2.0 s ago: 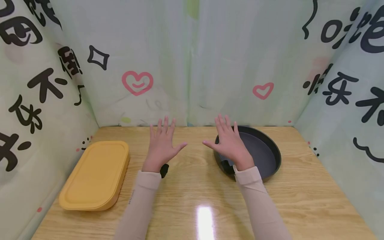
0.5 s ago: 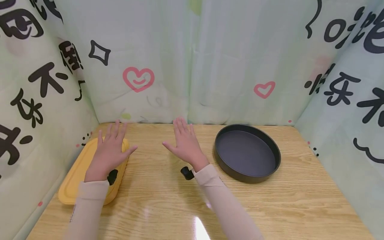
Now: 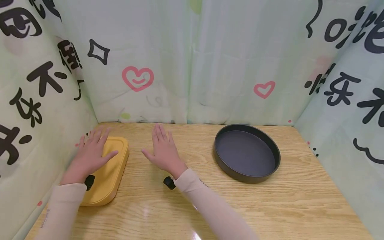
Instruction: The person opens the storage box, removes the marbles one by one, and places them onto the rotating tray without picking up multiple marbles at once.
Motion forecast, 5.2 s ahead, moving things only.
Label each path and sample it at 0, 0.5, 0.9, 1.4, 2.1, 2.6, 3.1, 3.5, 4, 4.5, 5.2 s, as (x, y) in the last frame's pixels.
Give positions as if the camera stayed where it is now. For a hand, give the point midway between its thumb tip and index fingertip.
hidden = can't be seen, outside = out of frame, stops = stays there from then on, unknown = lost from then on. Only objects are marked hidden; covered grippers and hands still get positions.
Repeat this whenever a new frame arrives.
yellow storage box: (96, 177) (96, 177) (96, 177) (96, 177) (98, 176) (108, 175) (123, 173) (136, 172) (151, 171) (161, 170) (171, 168)
yellow box lid: (94, 169) (94, 169) (94, 169) (94, 169) (96, 169) (107, 168) (122, 166) (136, 165) (150, 164) (160, 164) (170, 162)
left hand: (122, 138) (109, 143) (102, 143) (96, 148) (95, 153) (102, 153) (116, 153) (128, 153) (141, 152) (151, 151) (161, 149)

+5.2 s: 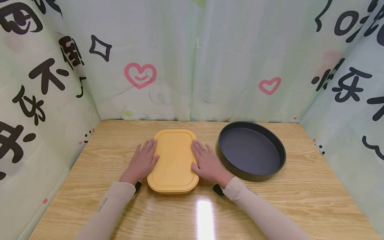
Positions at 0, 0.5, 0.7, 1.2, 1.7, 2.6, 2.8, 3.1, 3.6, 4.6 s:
yellow storage box: (175, 166) (177, 164) (177, 164) (179, 162) stops
yellow box lid: (174, 160) (176, 159) (177, 158) (179, 157) (179, 156) (179, 156) (179, 156) (179, 156) stops

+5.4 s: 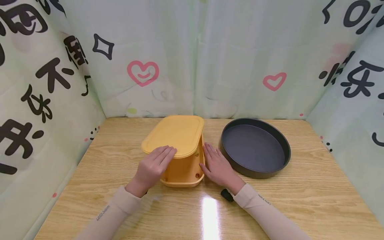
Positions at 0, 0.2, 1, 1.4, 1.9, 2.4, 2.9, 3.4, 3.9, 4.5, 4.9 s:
yellow box lid: (175, 136) (163, 127) (120, 124) (119, 131) (121, 139) (125, 148) (124, 147) stops
left hand: (177, 149) (165, 142) (107, 128) (107, 138) (106, 155) (103, 154) (102, 150) (102, 149) (103, 145) (104, 142) (113, 132)

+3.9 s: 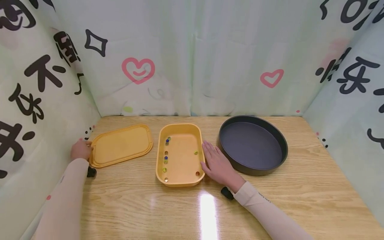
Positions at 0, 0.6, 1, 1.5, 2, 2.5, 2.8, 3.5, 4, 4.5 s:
left hand: (99, 145) (99, 142) (109, 131) (161, 140) (166, 147) stops

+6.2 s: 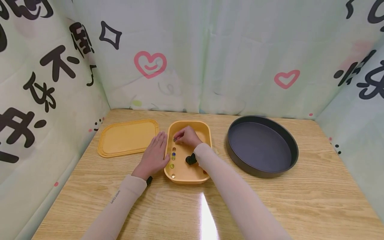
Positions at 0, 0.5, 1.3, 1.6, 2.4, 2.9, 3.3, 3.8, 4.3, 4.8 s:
clear glass marble: (175, 141) (174, 142) (174, 140) (173, 138) (178, 129) (198, 124) (221, 118) (249, 118) (257, 124) (260, 129)
right hand: (180, 140) (180, 142) (178, 140) (178, 137) (183, 129) (203, 125) (225, 120) (249, 119) (259, 124) (261, 129)

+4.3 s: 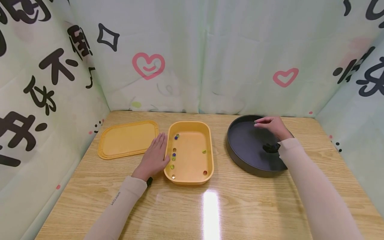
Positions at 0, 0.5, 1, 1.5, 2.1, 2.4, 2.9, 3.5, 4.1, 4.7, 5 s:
clear glass marble: (255, 124) (257, 129) (258, 131) (257, 132) (258, 132) (250, 136) (250, 136) (250, 136) (250, 136) hidden hidden
right hand: (258, 123) (261, 127) (262, 130) (262, 132) (262, 132) (263, 131) (263, 128) (258, 121) (242, 116) (210, 117) (198, 117)

